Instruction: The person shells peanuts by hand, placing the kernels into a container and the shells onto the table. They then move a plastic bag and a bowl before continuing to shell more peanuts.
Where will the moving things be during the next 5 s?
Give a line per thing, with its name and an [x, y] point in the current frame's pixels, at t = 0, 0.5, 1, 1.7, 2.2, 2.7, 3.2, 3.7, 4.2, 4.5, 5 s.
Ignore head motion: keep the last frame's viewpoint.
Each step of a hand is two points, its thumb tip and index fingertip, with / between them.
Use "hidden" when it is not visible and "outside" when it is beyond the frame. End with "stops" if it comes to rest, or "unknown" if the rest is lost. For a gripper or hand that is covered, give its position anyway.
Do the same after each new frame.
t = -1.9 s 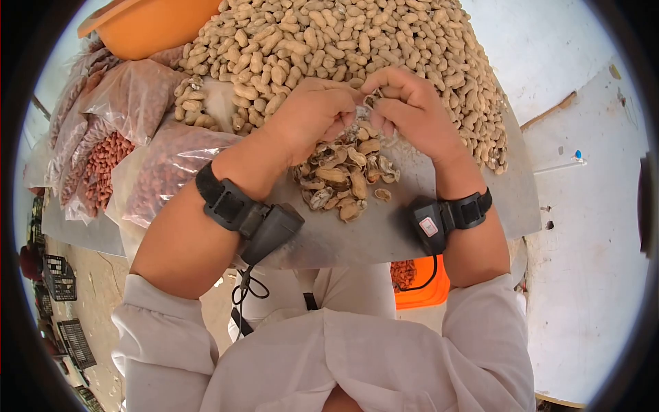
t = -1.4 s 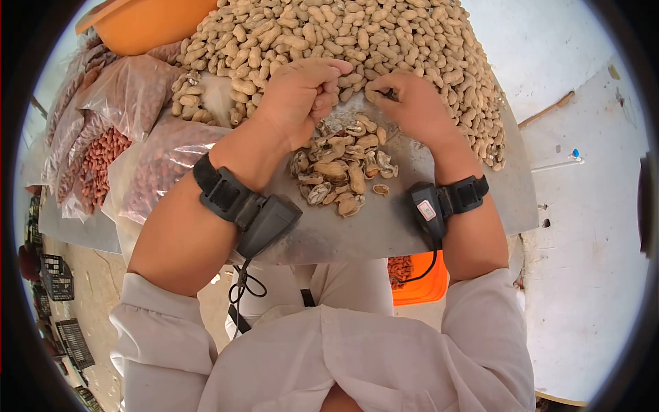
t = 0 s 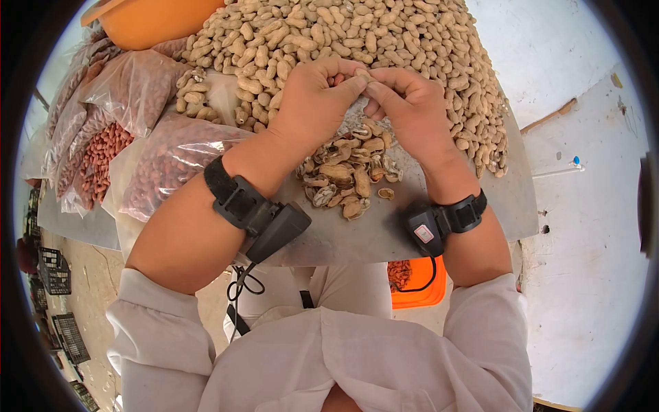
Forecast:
peanut pod: [364, 76] [364, 75] [368, 70] [375, 71] [370, 124] stops
peanut pod: hidden hidden hidden hidden [412, 120] [389, 74] [373, 77] [371, 81] [373, 78] [370, 73] [374, 82]
handful of red peanut kernels: [336, 79] [335, 80] [333, 84] [330, 89] [324, 89] [331, 83] [340, 77] [342, 79] [339, 78] [335, 77] [342, 84]
left hand: [365, 80]/[364, 76] [365, 77]/[368, 75] [357, 72]/[367, 78] [344, 68]/[355, 73] [334, 61]/[350, 65] [357, 75]/[365, 73] [371, 77]/[374, 70] [369, 81]/[365, 79] [370, 74]/[366, 77] [367, 69]/[366, 76] [376, 84]/[367, 84]
right hand: [372, 84]/[367, 81] [373, 81]/[365, 91] [384, 73]/[373, 67] [388, 79]/[382, 68] [417, 130]/[410, 121] [407, 75]/[402, 70] [381, 86]/[376, 75] [373, 89]/[370, 88] [372, 85]/[367, 89] [374, 81]/[366, 79] [374, 90]/[371, 91]

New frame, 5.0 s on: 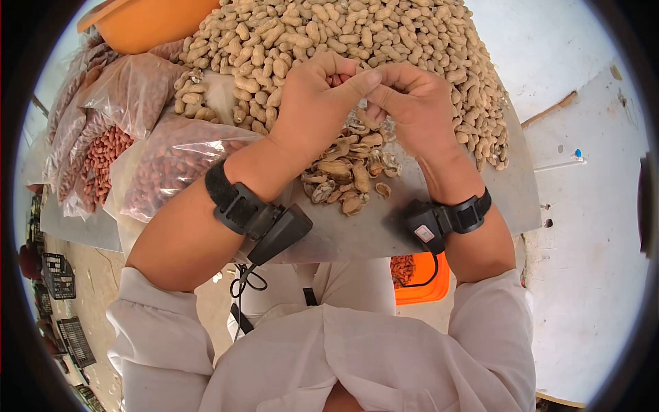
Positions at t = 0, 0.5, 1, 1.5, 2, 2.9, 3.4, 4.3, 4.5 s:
handful of red peanut kernels: [338, 79] [330, 74] [331, 74] [333, 85] [335, 95] [338, 83] [341, 79] [339, 76] hidden
left hand: [371, 78]/[363, 79] [364, 66]/[366, 73] [363, 65]/[367, 65] [359, 64]/[371, 64] [342, 65]/[345, 81] [364, 85]/[366, 89] [371, 79]/[372, 83] [367, 74]/[368, 76] [366, 72]/[365, 77]
right hand: [369, 85]/[367, 86] [375, 83]/[369, 80] [380, 75]/[376, 74] [383, 75]/[383, 67] [372, 83]/[371, 74] [381, 77]/[377, 68] [385, 71]/[377, 69] stops

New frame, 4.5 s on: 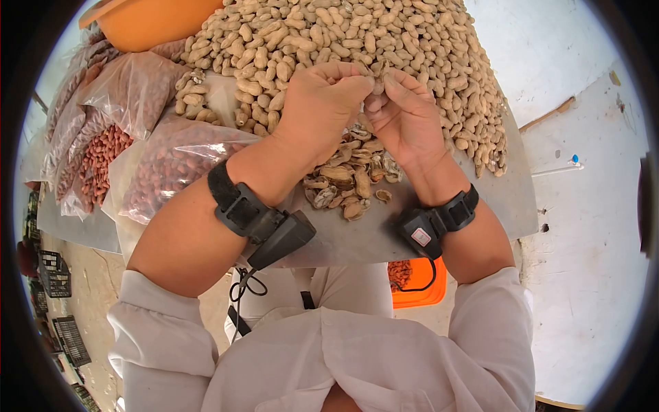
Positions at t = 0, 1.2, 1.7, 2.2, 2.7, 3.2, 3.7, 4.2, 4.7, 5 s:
peanut pod: [379, 78] [381, 78] [375, 77] [378, 87] [389, 85] [386, 90] [387, 93] [382, 98] [387, 85] [387, 87]
left hand: [371, 79]/[370, 83] [372, 86]/[377, 89] [367, 86]/[374, 102] [368, 90]/[375, 103] [367, 80]/[373, 93] [370, 88]/[375, 90] [369, 93]/[375, 91] [358, 104]/[360, 98] [370, 93]/[374, 97] [371, 87]/[369, 94]
right hand: [392, 79]/[384, 73] [394, 84]/[383, 72] [376, 86]/[373, 87] [380, 90]/[369, 87] [389, 90]/[379, 77] [380, 96]/[375, 76] [382, 99]/[376, 82] [374, 104]/[369, 94] [382, 93]/[374, 77] [378, 99]/[376, 85]

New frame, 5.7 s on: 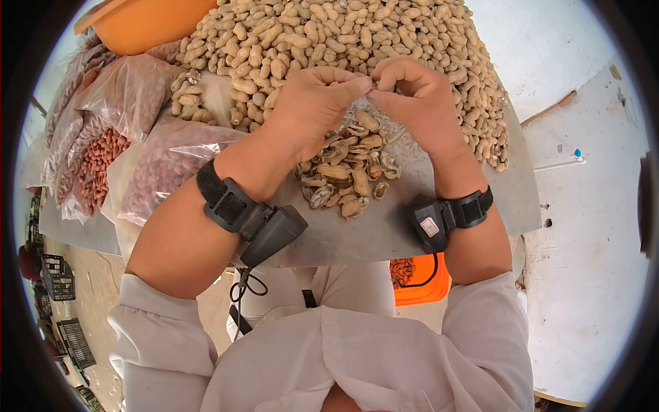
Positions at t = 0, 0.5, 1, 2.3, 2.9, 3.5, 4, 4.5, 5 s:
handful of red peanut kernels: hidden hidden hidden [336, 102] [348, 142] [361, 193] [367, 207] [298, 201] [239, 205]
clear plastic bag of kernels: [168, 167] [168, 167] [168, 167] [168, 167] [168, 167] [168, 167] [179, 162] [190, 173] [198, 164]
left hand: [367, 81]/[366, 89] [364, 73]/[362, 79] [366, 80]/[366, 85] [345, 65]/[353, 85] [389, 53]/[383, 57] [416, 124]/[402, 99] [283, 247]/[268, 236] [238, 203]/[237, 194] [201, 166]/[202, 161]
right hand: [372, 96]/[380, 88] [375, 86]/[381, 75] [398, 72]/[398, 64] [369, 87]/[353, 70] [396, 57]/[349, 47] [388, 133]/[356, 116] [401, 158]/[366, 148] [326, 136]/[283, 148] [260, 99]/[237, 113]

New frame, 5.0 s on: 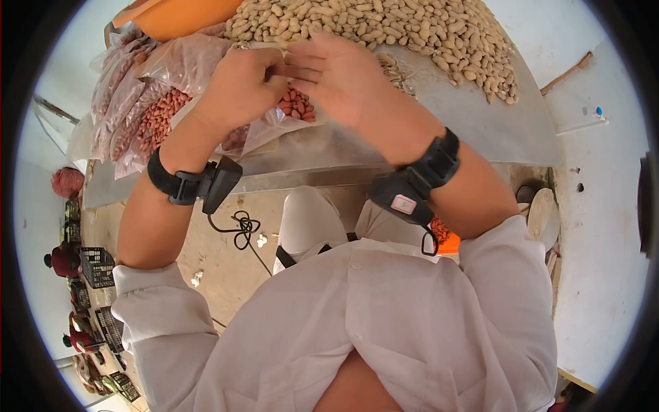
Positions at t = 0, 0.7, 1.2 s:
pile of empty peanut shells: [393, 76] [369, 93] [357, 98]
left hand: [272, 78]/[272, 76] [319, 96]/[311, 88] [301, 84]/[289, 90]
right hand: [312, 33]/[295, 46] [372, 111]/[353, 68] [358, 124]/[339, 84]

